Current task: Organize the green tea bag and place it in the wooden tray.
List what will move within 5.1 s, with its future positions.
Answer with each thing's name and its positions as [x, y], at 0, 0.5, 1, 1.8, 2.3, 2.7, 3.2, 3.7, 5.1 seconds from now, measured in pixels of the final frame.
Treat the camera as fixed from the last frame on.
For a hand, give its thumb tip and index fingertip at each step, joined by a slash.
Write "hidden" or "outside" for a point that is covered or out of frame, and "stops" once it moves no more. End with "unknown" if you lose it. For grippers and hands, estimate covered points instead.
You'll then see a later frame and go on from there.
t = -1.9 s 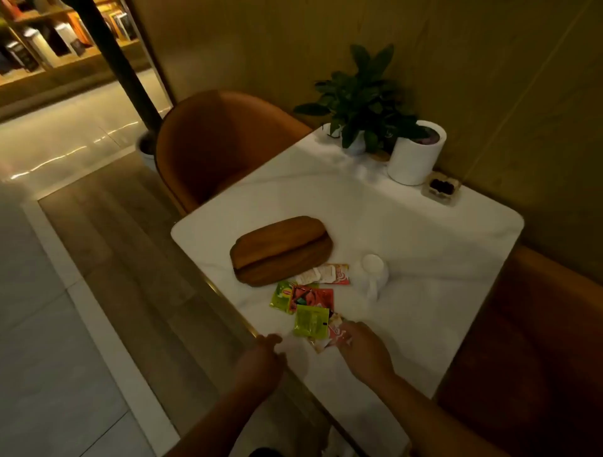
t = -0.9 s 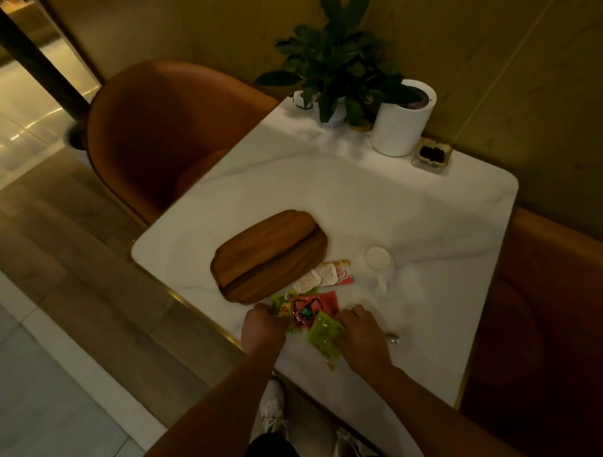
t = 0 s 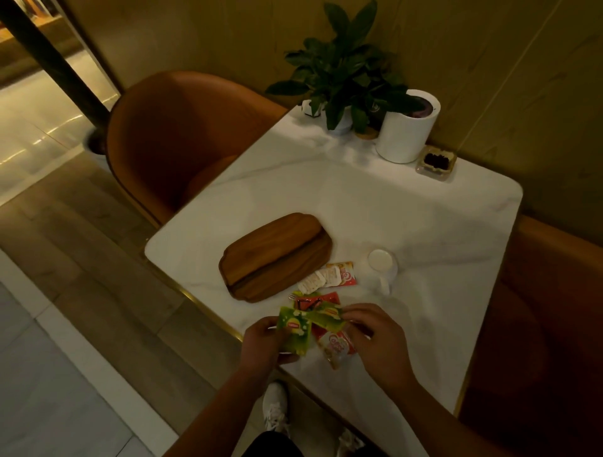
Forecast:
green tea bag: [325, 317] [323, 326] [332, 322] [310, 329] [263, 317] [258, 317] [244, 321] [242, 324] hidden
green tea bag: [294, 330] [302, 317] [304, 316] hidden hidden hidden hidden hidden hidden
green tea bag: hidden hidden hidden hidden [300, 308] [298, 306] [286, 345] [285, 341] [295, 308]
red coffee bag: [318, 302] [318, 302] [318, 302] [318, 302] [321, 312] [333, 349] stops
left hand: [286, 329]/[288, 323] [309, 325]/[307, 315] [298, 315]/[306, 311] [300, 328]/[305, 320] [255, 320]/[258, 314] [250, 320]/[253, 313] [238, 324]/[241, 317] [235, 326]/[238, 320] [274, 300]/[289, 296]
right hand: [350, 326]/[342, 319] [331, 321]/[337, 303] [343, 315]/[344, 316] [319, 319]/[318, 319] [334, 340]/[324, 322] [296, 340]/[296, 324] [292, 385]/[292, 357] [288, 354]/[290, 331] [301, 300]/[310, 298]

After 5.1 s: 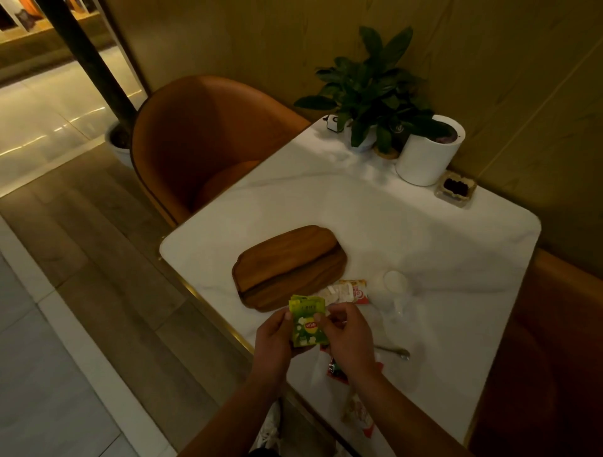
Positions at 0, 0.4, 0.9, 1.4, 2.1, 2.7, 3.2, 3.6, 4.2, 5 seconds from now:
green tea bag: [308, 322] [311, 322] [311, 315] [314, 313] [323, 319] [309, 299] [300, 295] [284, 279] [259, 262] [258, 262]
left hand: [288, 312]/[303, 309] [297, 314]/[307, 310] [298, 312]/[303, 307] [299, 313]/[305, 308] [307, 296]/[311, 294] [297, 301]/[302, 298] [290, 307]/[293, 304] [268, 297]/[271, 293] [258, 287]/[252, 271] [259, 281]/[253, 270]
right hand: [315, 315]/[324, 314] [320, 314]/[323, 315] [323, 313]/[319, 315] [325, 312]/[321, 312] [336, 312]/[333, 312] [326, 313]/[321, 316] [314, 292]/[310, 296] [295, 273]/[293, 278] [267, 253]/[270, 258] [266, 251]/[266, 248]

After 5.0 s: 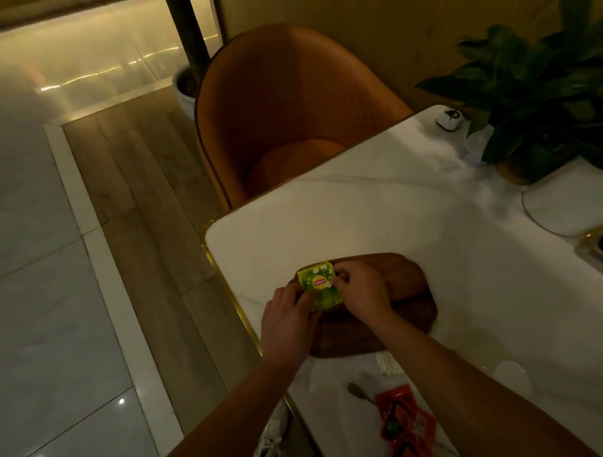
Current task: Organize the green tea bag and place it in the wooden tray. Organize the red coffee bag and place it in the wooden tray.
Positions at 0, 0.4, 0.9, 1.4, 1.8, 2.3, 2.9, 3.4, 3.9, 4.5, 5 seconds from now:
red coffee bag: [411, 435] [411, 435] [411, 435] [411, 435] [411, 435] [411, 435] [411, 435] [421, 446] [423, 428] [424, 429] [366, 394]
left hand: [317, 313]/[311, 296] [318, 312]/[309, 288] [318, 311]/[309, 290] [316, 313]/[309, 293] [317, 311]/[309, 289] [309, 331]/[308, 314] [406, 436]/[393, 399] [383, 428]/[385, 425] [397, 431]/[400, 421] [422, 437]/[430, 433] [354, 406]/[360, 404]
right hand: [332, 274]/[332, 268] [330, 271]/[332, 267] [329, 269]/[333, 267] [329, 273]/[333, 271] [331, 272]/[335, 270] [367, 309]/[368, 303] outside/[437, 443] outside [455, 450]/[455, 453] [464, 451]/[469, 438] outside/[465, 452]

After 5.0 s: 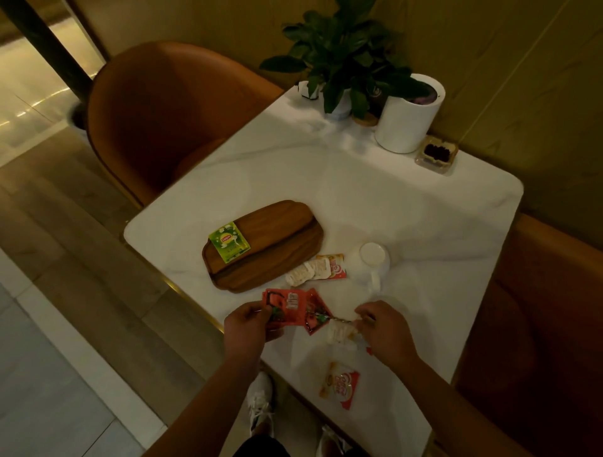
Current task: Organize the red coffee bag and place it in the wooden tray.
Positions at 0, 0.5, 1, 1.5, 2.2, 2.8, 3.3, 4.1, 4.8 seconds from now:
red coffee bag: [285, 307] [264, 307] [273, 301] [283, 285] [293, 283] [286, 282] [281, 282] [291, 285] [296, 305]
red coffee bag: [317, 313] [304, 314] [314, 280] [314, 274] [305, 279] [311, 287] [321, 283] [332, 274] [326, 291]
left hand: [266, 310]/[270, 307] [244, 314]/[250, 310] [254, 306]/[258, 302] [269, 288]/[275, 284] [275, 290]/[288, 281] [296, 285]/[291, 272] [271, 287]/[281, 283] [276, 287]/[283, 279] [295, 276]/[300, 278]
right hand: [357, 323]/[356, 315] [302, 297]/[312, 288] [326, 274]/[329, 274] [330, 274]/[335, 275] [323, 281]/[310, 291] [324, 278]/[317, 270] [333, 275]/[323, 272] [337, 278]/[330, 271] [327, 287]/[332, 285]

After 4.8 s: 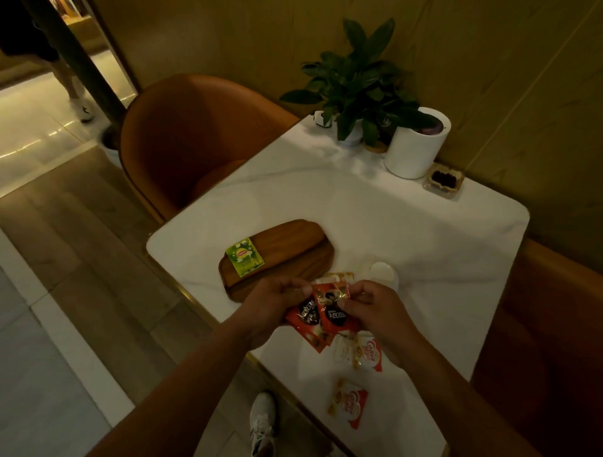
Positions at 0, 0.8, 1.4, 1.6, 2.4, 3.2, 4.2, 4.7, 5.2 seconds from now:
red coffee bag: [307, 318] [311, 298] hidden hidden [309, 296] [311, 315] hidden hidden hidden
red coffee bag: [336, 306] [359, 290] [332, 293] [325, 296] [347, 296] [336, 297] [321, 299] [297, 294] [283, 265]
left hand: [308, 290]/[313, 292] [296, 291]/[306, 290] [312, 294]/[318, 285] [308, 294]/[314, 283] [294, 291]/[307, 285] [299, 295]/[314, 296] [309, 301]/[321, 289] [288, 291]/[298, 284] [267, 271]/[271, 268]
right hand: [339, 301]/[343, 299] [366, 290]/[377, 268] [328, 301]/[335, 304] [334, 296]/[346, 295] [359, 298]/[353, 297] [350, 293]/[347, 295] [338, 293]/[329, 289] [314, 293]/[306, 294] [298, 261]/[293, 263]

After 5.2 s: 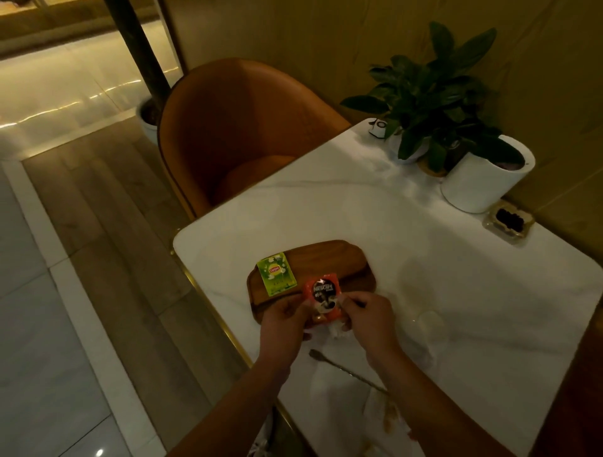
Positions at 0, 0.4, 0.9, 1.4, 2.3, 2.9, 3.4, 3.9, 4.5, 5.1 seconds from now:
red coffee bag: [324, 298] [316, 262] [308, 262] [303, 262] stops
left hand: [306, 303]/[310, 299] [275, 313]/[277, 296] [277, 294]/[275, 278] [277, 295]/[275, 277] [307, 300]/[307, 275] [288, 296]/[283, 283] [282, 297]/[280, 279] stops
right hand: [340, 295]/[336, 297] [329, 259]/[325, 262] [321, 254]/[319, 263] [312, 255]/[318, 258] [314, 259]/[317, 260] [313, 258]/[319, 259] [318, 258]/[321, 261] [310, 259]/[320, 257] [307, 263]/[318, 259] [311, 276]/[315, 260]

